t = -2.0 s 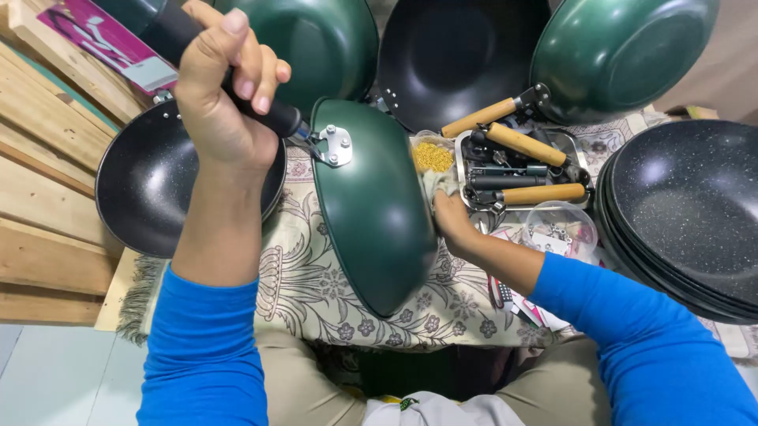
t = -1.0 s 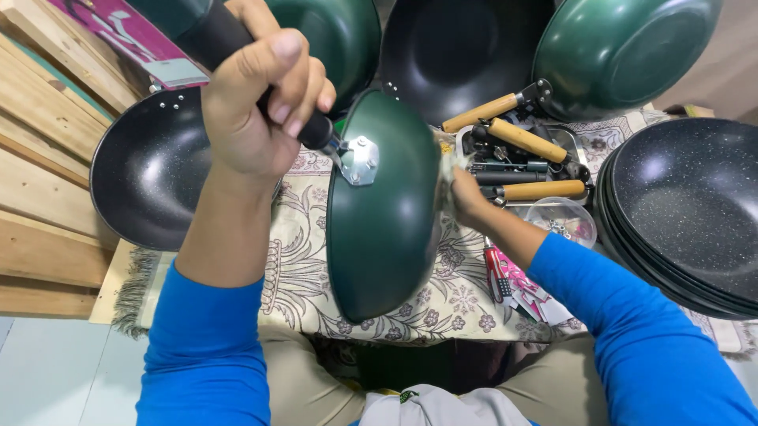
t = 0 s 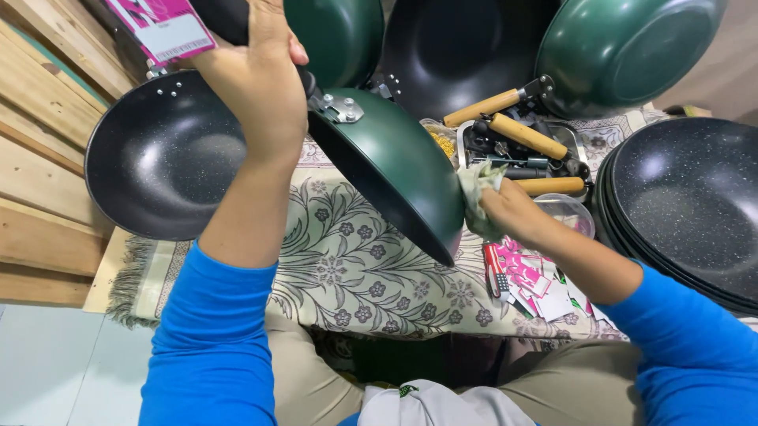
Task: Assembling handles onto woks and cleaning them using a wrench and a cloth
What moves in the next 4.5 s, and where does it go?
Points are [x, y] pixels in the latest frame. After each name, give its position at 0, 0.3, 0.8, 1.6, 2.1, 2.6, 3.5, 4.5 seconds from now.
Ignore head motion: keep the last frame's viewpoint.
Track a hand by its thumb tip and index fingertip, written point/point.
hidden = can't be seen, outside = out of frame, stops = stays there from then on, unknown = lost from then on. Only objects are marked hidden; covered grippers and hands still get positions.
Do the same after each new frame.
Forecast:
green wok with black handle: [388, 173] [382, 169] [388, 166] [412, 156] [417, 150] [281, 84] [199, 152] [200, 160]
green and white checked cloth: [477, 195] [467, 204] [463, 214] [459, 224] stops
left hand: outside outside/[223, 1] outside/[227, 4] [416, 39]/[407, 52] [324, 137]/[320, 140] [130, 11]/[110, 25] [93, 149]/[84, 158] [151, 130]/[112, 102]
right hand: [485, 191]/[476, 206] [465, 215]/[456, 168] [450, 230]/[444, 193] [477, 198]/[478, 198] [491, 192]/[490, 188] [395, 129]/[401, 139] [287, 143]/[281, 109] [322, 237]/[291, 208]

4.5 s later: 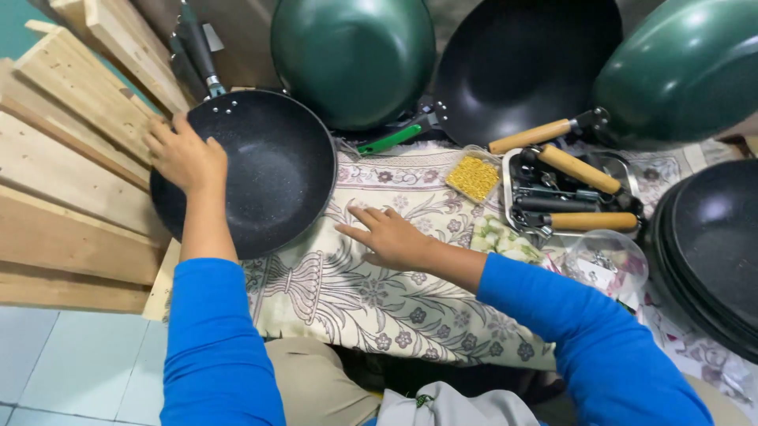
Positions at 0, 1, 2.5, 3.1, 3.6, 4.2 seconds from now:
green speckled wok without handle: [722, 243] outside outside [693, 208] [429, 271] [425, 269]
left hand: [209, 143]/[178, 116] [700, 229]/[652, 237] [701, 226]/[680, 229] [527, 147]/[499, 154] [358, 212]/[340, 222] [363, 198]/[359, 201]
right hand: [365, 257]/[338, 227] outside outside outside [521, 252]/[530, 264] [515, 236]/[519, 248]

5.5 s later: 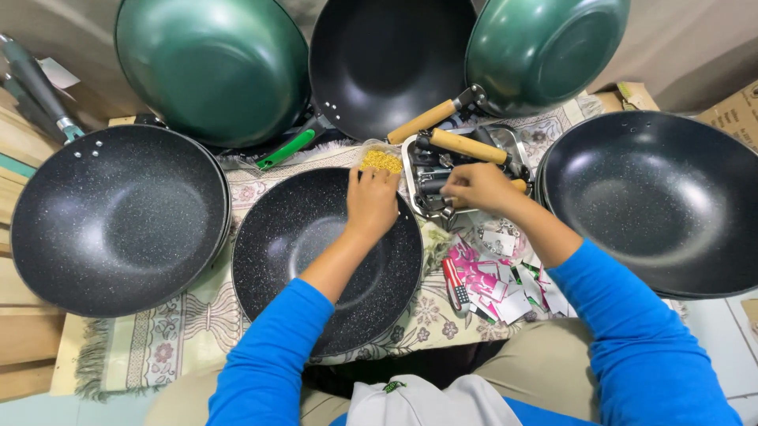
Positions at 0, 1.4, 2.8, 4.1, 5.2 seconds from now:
green speckled wok without handle: [324, 258] [327, 260] [323, 260] [338, 241] [341, 248]
metal handle bracket: [448, 208] [430, 184] [414, 158] [382, 213] [373, 209]
left hand: [392, 191]/[398, 179] [420, 191]/[420, 181] [419, 252]/[394, 216] [342, 225]/[349, 216] [346, 222]/[335, 238]
right hand: [443, 192]/[447, 192] [434, 167]/[434, 168] [421, 163]/[419, 153] [374, 201]/[370, 192] [364, 210]/[369, 202]

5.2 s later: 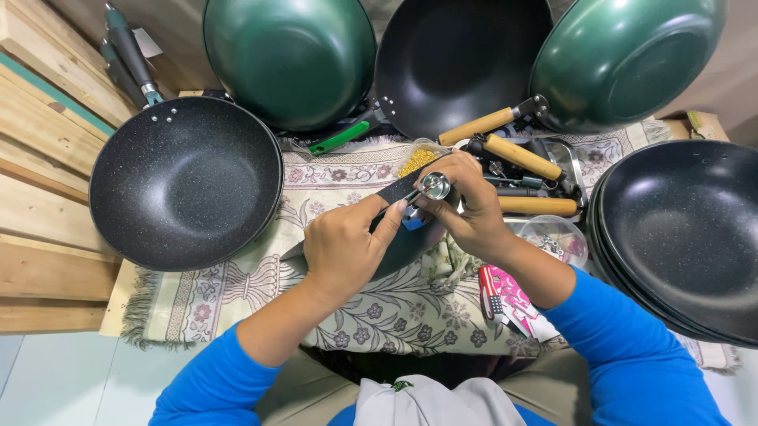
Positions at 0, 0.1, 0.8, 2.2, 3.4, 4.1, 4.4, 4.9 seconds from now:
metal handle bracket: [425, 198] [425, 198] [423, 201] [406, 198] [407, 210] stops
left hand: [399, 205]/[384, 221] [399, 204]/[384, 221] [399, 205]/[384, 225] [386, 210]/[363, 218] [384, 217]/[366, 222] stops
right hand: [415, 197]/[422, 190] [417, 198]/[423, 192] [413, 198]/[419, 191] [412, 205]/[409, 177] [413, 226]/[413, 197] stops

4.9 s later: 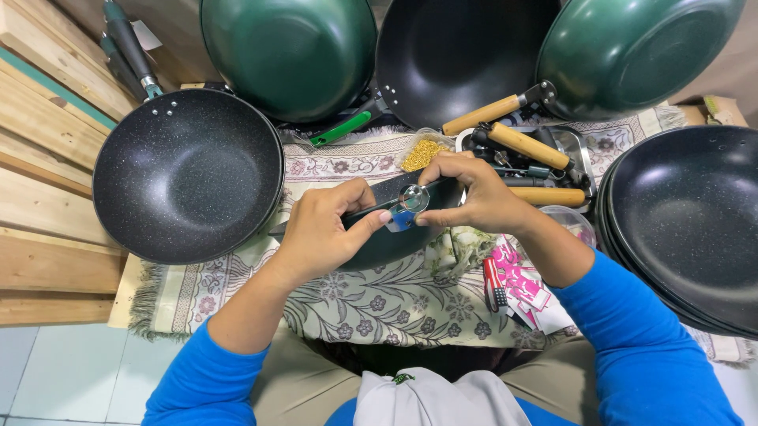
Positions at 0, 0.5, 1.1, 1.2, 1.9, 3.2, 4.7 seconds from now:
green speckled wok without handle: [381, 234] [383, 235] [382, 223] [383, 224] [393, 217] [380, 196] [377, 201]
metal handle bracket: [409, 206] [408, 209] [408, 214] [409, 215] [393, 194] [367, 170] [370, 174]
left hand: [384, 213]/[369, 219] [384, 213]/[374, 218] [399, 219]/[380, 228] [399, 221]/[380, 228] [389, 207]/[367, 212] [370, 184]/[345, 196] [365, 184]/[350, 200]
right hand: [415, 222]/[419, 191] [414, 221]/[417, 193] [413, 227]/[416, 197] [413, 228]/[416, 197] [439, 185]/[445, 135] [546, 223]/[549, 227] [548, 228]/[544, 229]

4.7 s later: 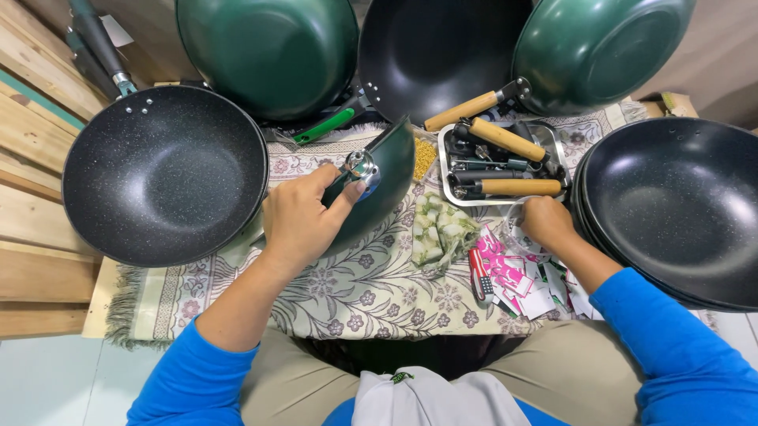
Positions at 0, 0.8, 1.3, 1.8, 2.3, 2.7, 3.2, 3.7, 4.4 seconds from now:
green speckled wok without handle: [370, 195] [365, 209] [359, 205] [362, 200] [361, 201] [362, 204] [358, 185] [362, 174] [364, 170]
metal handle bracket: [361, 169] [368, 178] [371, 179] [372, 179] [371, 177] [369, 175] [377, 176] [364, 166] [358, 165]
left hand: [358, 178]/[342, 195] [363, 189]/[344, 198] [363, 190]/[342, 199] [364, 191]/[346, 200] [361, 191]/[342, 201] [361, 188]/[341, 199] [371, 188]/[352, 216] [362, 180]/[343, 215] [356, 175]/[338, 214]
right hand: [528, 220]/[525, 222] [351, 163]/[343, 164] [369, 192]/[358, 202] [368, 190]/[361, 201] [358, 175]/[367, 188] [382, 191]/[369, 186] [376, 177]/[360, 174] [480, 174]/[485, 167] [535, 217]/[532, 219]

